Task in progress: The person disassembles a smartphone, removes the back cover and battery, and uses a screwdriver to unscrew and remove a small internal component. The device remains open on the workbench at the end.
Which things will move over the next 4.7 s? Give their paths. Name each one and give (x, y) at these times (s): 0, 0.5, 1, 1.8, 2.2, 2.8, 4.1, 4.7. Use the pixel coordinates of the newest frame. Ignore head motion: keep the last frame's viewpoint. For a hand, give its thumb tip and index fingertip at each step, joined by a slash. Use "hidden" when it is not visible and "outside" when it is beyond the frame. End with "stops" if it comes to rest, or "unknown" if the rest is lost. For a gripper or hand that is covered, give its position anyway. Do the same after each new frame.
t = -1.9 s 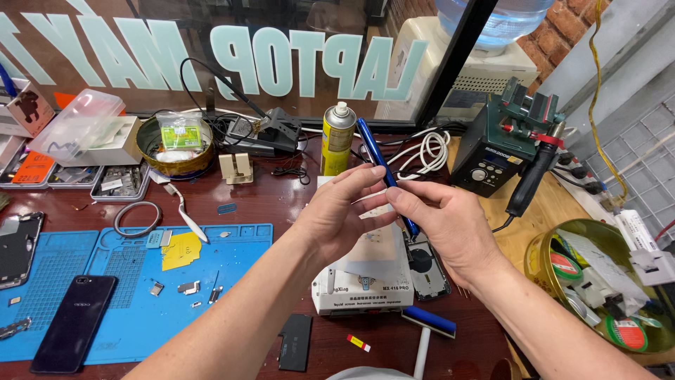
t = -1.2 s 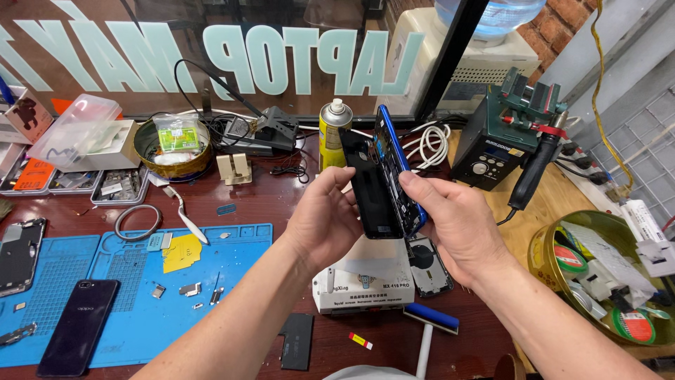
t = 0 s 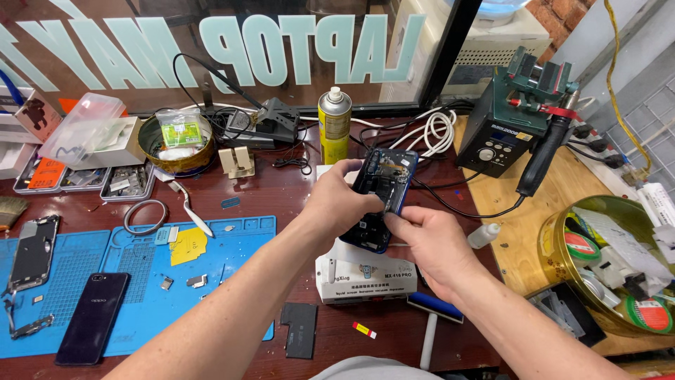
blue smartphone body: (382, 198) (376, 214) (369, 219) stops
phone back cover, blue outside and black inside: (361, 179) (368, 186) (365, 185) (342, 183) stops
left hand: (379, 208)/(363, 167) (366, 208)/(361, 188) (359, 206)/(361, 195) (330, 199)/(339, 186) (328, 200)/(339, 185) (328, 201)/(337, 188) (327, 202)/(334, 192) (325, 201)/(326, 196)
right hand: (388, 215)/(375, 219) (367, 234)/(379, 249) (368, 242)/(387, 251) (401, 256)/(379, 215) (411, 230)/(405, 196) (435, 207)/(430, 203) (386, 248)/(385, 247) (445, 200)/(445, 196)

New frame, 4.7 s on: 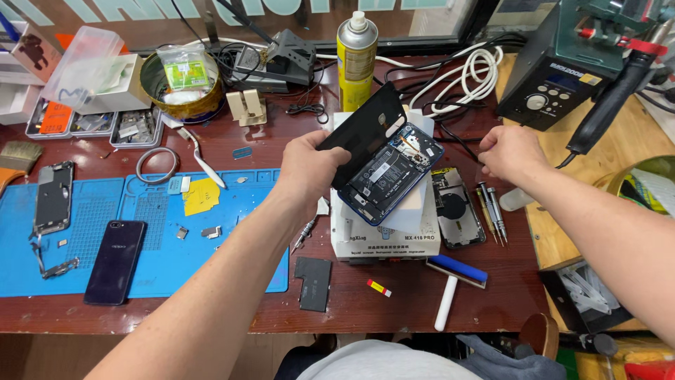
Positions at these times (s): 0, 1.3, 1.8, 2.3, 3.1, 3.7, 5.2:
blue smartphone body: (390, 173) (407, 175) (403, 172) (390, 182) (390, 182) (390, 182) (396, 176)
phone back cover, blue outside and black inside: (363, 134) (399, 144) (405, 165) (384, 176) (384, 176) (384, 176) (390, 141)
stripped phone chassis with charging coil: (456, 208) (455, 193) (501, 145) (228, 88) (204, 136) (242, 147) (242, 147)
gold screwdriver: (486, 211) (486, 211) (486, 211) (486, 211) (486, 211) (497, 202) (505, 155)
left hand: (346, 156)/(348, 149) (393, 169)/(382, 151) (407, 216)/(387, 172) (273, 122)/(283, 123) (212, 137)/(213, 141) (320, 125)/(320, 115) (378, 151)/(385, 153)
right hand: (483, 157)/(483, 152) (434, 228)/(466, 174) (483, 172)/(532, 109) (279, 142)/(286, 35) (474, 105)/(473, 113) (488, 222)/(501, 210) (488, 164)/(496, 154)

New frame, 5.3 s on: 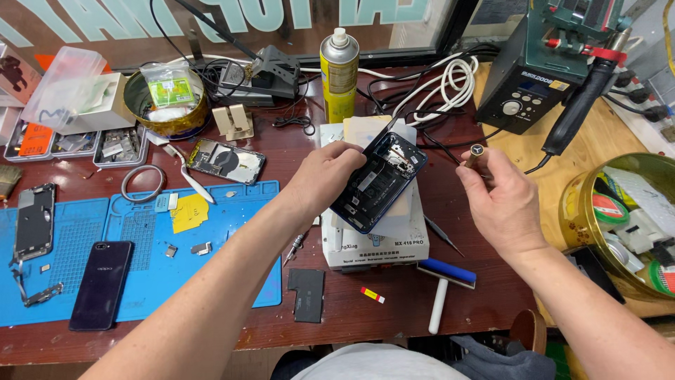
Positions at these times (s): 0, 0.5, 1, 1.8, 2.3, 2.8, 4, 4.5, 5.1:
gold screwdriver: (476, 160) (477, 168) (466, 218) (467, 226) stops
dark gray screwdriver: (442, 234) (442, 234) (442, 234) (469, 217) (483, 207) (484, 204) (432, 103) (453, 139) (432, 147)
left hand: (360, 158)/(367, 159) (364, 159)/(367, 157) (362, 158)/(368, 159) (361, 156)/(368, 159) (361, 155)/(368, 160) (358, 150)/(364, 161) (349, 146)/(358, 161) (354, 151)/(362, 164) (366, 163)/(367, 166)
right hand: (461, 169)/(469, 160) (457, 170)/(466, 159) (463, 221)/(473, 209) (464, 224)/(473, 216) (477, 223)/(495, 216) (476, 220)/(489, 216) (434, 118)/(447, 79) (457, 138)/(470, 108) (443, 151)/(431, 126)

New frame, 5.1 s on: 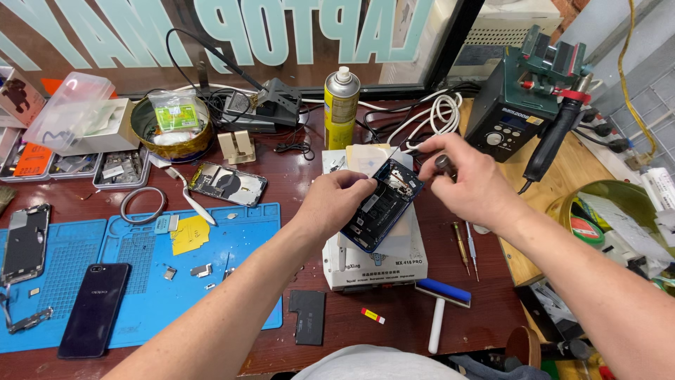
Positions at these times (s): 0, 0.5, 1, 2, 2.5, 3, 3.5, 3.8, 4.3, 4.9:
blue smartphone body: (382, 206) (374, 212) (374, 212) (379, 205) (375, 208) stops
phone back cover, blue outside and black inside: (377, 171) (376, 173) (378, 171) (376, 167) (375, 168) (374, 168) (373, 166) (365, 162) (343, 170) (368, 137)
dark gray screwdriver: (443, 167) (393, 179) (403, 175) (426, 166) (425, 174) (434, 176) (443, 178) (449, 179) (417, 178) (423, 143)
left hand: (371, 184)/(370, 187) (373, 184)/(372, 186) (372, 182)/(373, 187) (368, 178)/(369, 185) (368, 178)/(369, 184) (369, 178)/(371, 187) (368, 176)/(371, 186) (352, 166)/(360, 181) (328, 173)/(340, 169) (351, 154)/(358, 146)
right hand: (440, 173)/(429, 151) (411, 194)/(397, 180) (407, 189)/(391, 186) (421, 180)/(416, 163) (406, 189)/(409, 182) (404, 188)/(414, 179) (403, 186)/(411, 173) (404, 169)/(411, 169) (394, 192)/(405, 176) (397, 133)/(403, 138)

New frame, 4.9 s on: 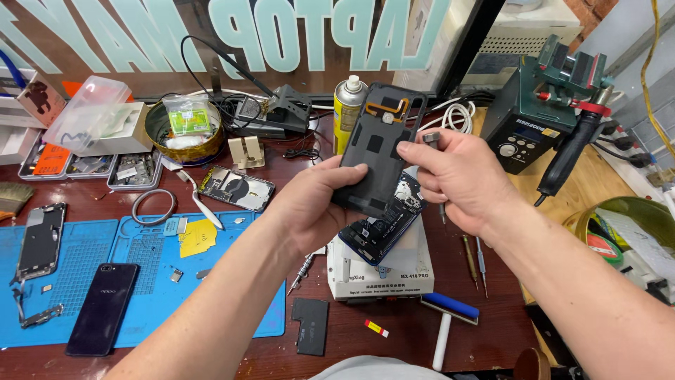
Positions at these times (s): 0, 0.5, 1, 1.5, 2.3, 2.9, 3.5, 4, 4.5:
blue smartphone body: (384, 222) (384, 222) (384, 222) (384, 222) (384, 222) (384, 222) (384, 222) (384, 222) (399, 192)
phone back cover, blue outside and black inside: (379, 150) (402, 164) (379, 166) (355, 183) (380, 177) (419, 128) (466, 154) (461, 184) (451, 205)
dark gray screwdriver: (435, 158) (450, 161) (430, 162) (395, 172) (422, 166) (437, 170) hidden hidden (483, 154)
left hand: (360, 167)/(368, 158) (374, 127)/(367, 114) (345, 153)/(335, 144) (364, 214)/(328, 179) (358, 194)/(364, 190) (396, 170)/(385, 158) (369, 171)/(370, 167) (360, 173)/(363, 170) (410, 231)/(367, 199)
right hand: (409, 147)/(414, 153) (418, 162)/(421, 164) (401, 162)/(402, 165) (371, 179)/(372, 183) (397, 171)/(399, 168) (404, 186)/(430, 148) (447, 174)/(471, 188) (439, 204)/(467, 208) (488, 126)/(477, 149)

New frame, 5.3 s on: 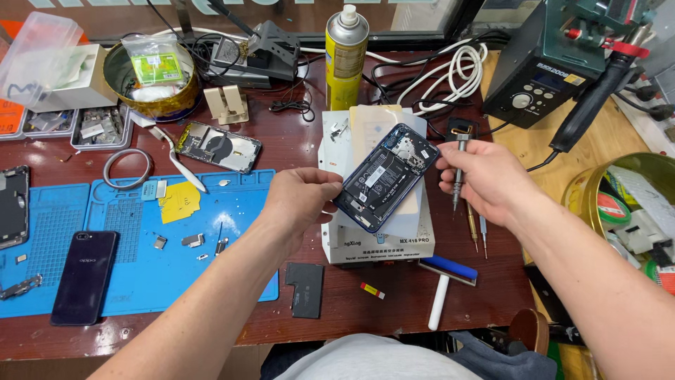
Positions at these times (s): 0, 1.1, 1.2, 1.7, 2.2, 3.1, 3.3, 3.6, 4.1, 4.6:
blue smartphone body: (386, 177) (398, 163) (397, 164) (394, 165) (394, 170) (386, 184) stops
dark gray screwdriver: (460, 169) (434, 111) (429, 110) (422, 111) (420, 113) (398, 112) (398, 110) (389, 112) (388, 104) (390, 106)
left hand: (338, 186)/(342, 188) (397, 209)/(382, 168) (397, 209)/(383, 170) (396, 212)/(383, 179) (397, 215)/(382, 182) (364, 169)/(353, 157) (365, 169)/(353, 157) (374, 163)/(357, 152) (374, 169)/(358, 154) (377, 171)/(357, 154)
right hand: (447, 149)/(440, 152) (433, 101)/(441, 84) (421, 104)/(426, 86) (411, 107)/(410, 92) (405, 110)/(406, 95) (384, 112)/(374, 100) (384, 117)/(376, 104) (385, 105)/(373, 95) (382, 112)/(365, 105) (390, 112)/(370, 100)

